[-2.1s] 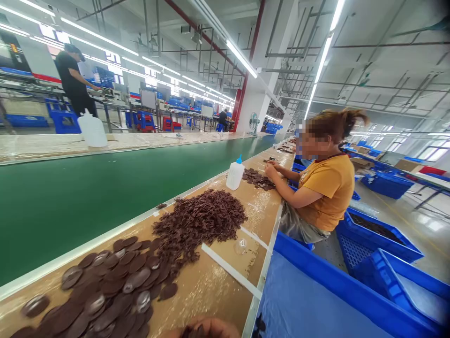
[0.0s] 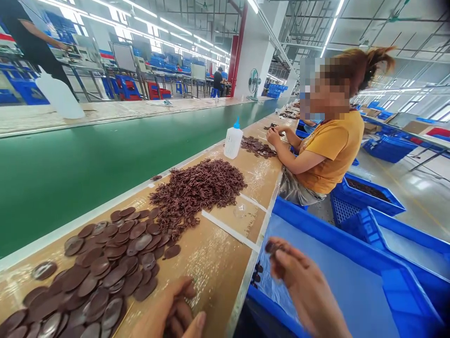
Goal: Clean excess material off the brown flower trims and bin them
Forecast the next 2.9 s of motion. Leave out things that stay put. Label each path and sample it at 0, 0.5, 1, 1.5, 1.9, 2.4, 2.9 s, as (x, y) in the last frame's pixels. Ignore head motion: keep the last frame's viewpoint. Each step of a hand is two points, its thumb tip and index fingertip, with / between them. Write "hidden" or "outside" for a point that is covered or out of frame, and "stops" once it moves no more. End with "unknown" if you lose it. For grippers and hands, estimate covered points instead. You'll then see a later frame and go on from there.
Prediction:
brown flower trim with oval backing: (271, 247) (267, 257) (265, 259) (263, 261) stops

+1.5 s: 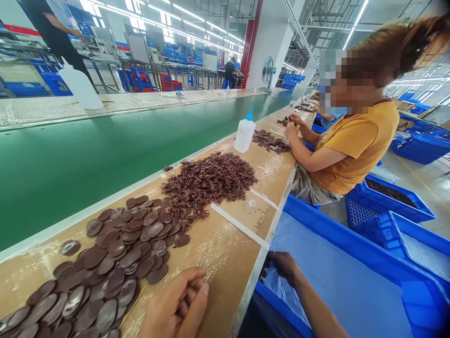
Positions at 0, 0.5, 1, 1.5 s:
right hand: (267, 253)/(267, 256) (266, 253)/(267, 256) (270, 254)/(272, 260) (267, 262)/(270, 268)

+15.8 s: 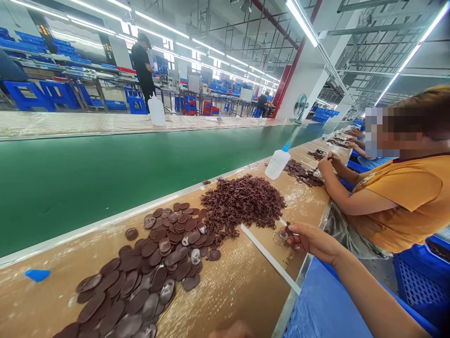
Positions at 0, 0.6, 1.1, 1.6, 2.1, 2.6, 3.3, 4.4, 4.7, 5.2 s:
small brown flower trim: (288, 230) (285, 231) (313, 238) (332, 272) (316, 276) (293, 288) (265, 314) (249, 302) (239, 308) (232, 301)
brown oval backing disc: hidden hidden hidden hidden (212, 306) (221, 301) (225, 287) (222, 288) stops
right hand: (287, 227)/(287, 230) (287, 226)/(286, 228) (317, 234)/(311, 236) (339, 272)/(336, 284) (322, 271)/(306, 277) (298, 290)/(291, 298) (270, 321)/(257, 314) (246, 305)/(236, 287) (236, 313)/(231, 311) (230, 310)/(225, 301)

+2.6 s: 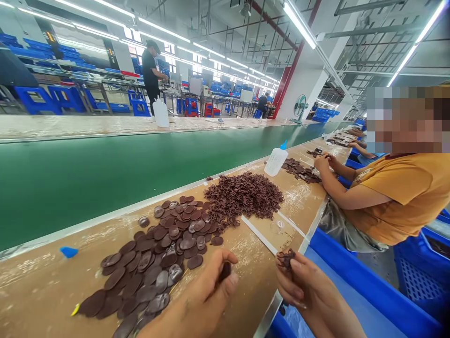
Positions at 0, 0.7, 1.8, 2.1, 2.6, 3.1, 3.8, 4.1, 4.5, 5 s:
small brown flower trim: (285, 259) (261, 278) (248, 270) (240, 275) (234, 272) (232, 270) (233, 275) (233, 279) stops
brown oval backing disc: (224, 271) (227, 261) (225, 262) (226, 262) (226, 264) (225, 268) (227, 275) (227, 281) (228, 285) (225, 286)
left hand: (234, 271)/(234, 269) (230, 257)/(232, 260) (234, 262)/(233, 271) (237, 266)/(237, 268) (232, 270)/(237, 270) (225, 276)/(234, 269) (228, 283)/(237, 271) (231, 289)/(238, 284) (233, 291)/(239, 293) (231, 290)/(235, 299)
right hand: (289, 259)/(283, 267) (264, 281)/(255, 280) (246, 270)/(237, 261) (237, 276)/(232, 280) (232, 277)/(228, 273) (231, 274)/(231, 272) (232, 276)/(230, 266) (236, 280)/(231, 270) (237, 282)/(234, 276) (235, 281)/(232, 273)

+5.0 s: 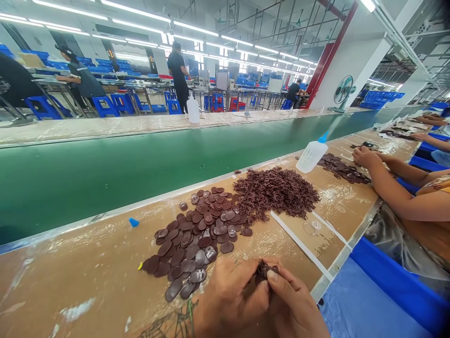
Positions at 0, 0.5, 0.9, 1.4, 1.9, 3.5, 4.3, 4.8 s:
small brown flower trim: (265, 271) (265, 268) (263, 268) (263, 267) (264, 262) (356, 288) (327, 291) (326, 292)
brown oval backing disc: (259, 275) (256, 276) (253, 275) (252, 274) (253, 270) (356, 289) (327, 291) (326, 292)
left hand: (265, 280)/(269, 290) (264, 275)/(270, 280) (261, 275)/(267, 271) (260, 275)/(268, 267) (264, 274)/(272, 265) unknown
right hand: (270, 272)/(266, 264) (268, 271)/(261, 262) (266, 268)/(261, 261) (269, 266)/(262, 261) (269, 263)/(264, 259) (361, 291)/(351, 286) (325, 286)/(325, 294) (323, 285)/(324, 295)

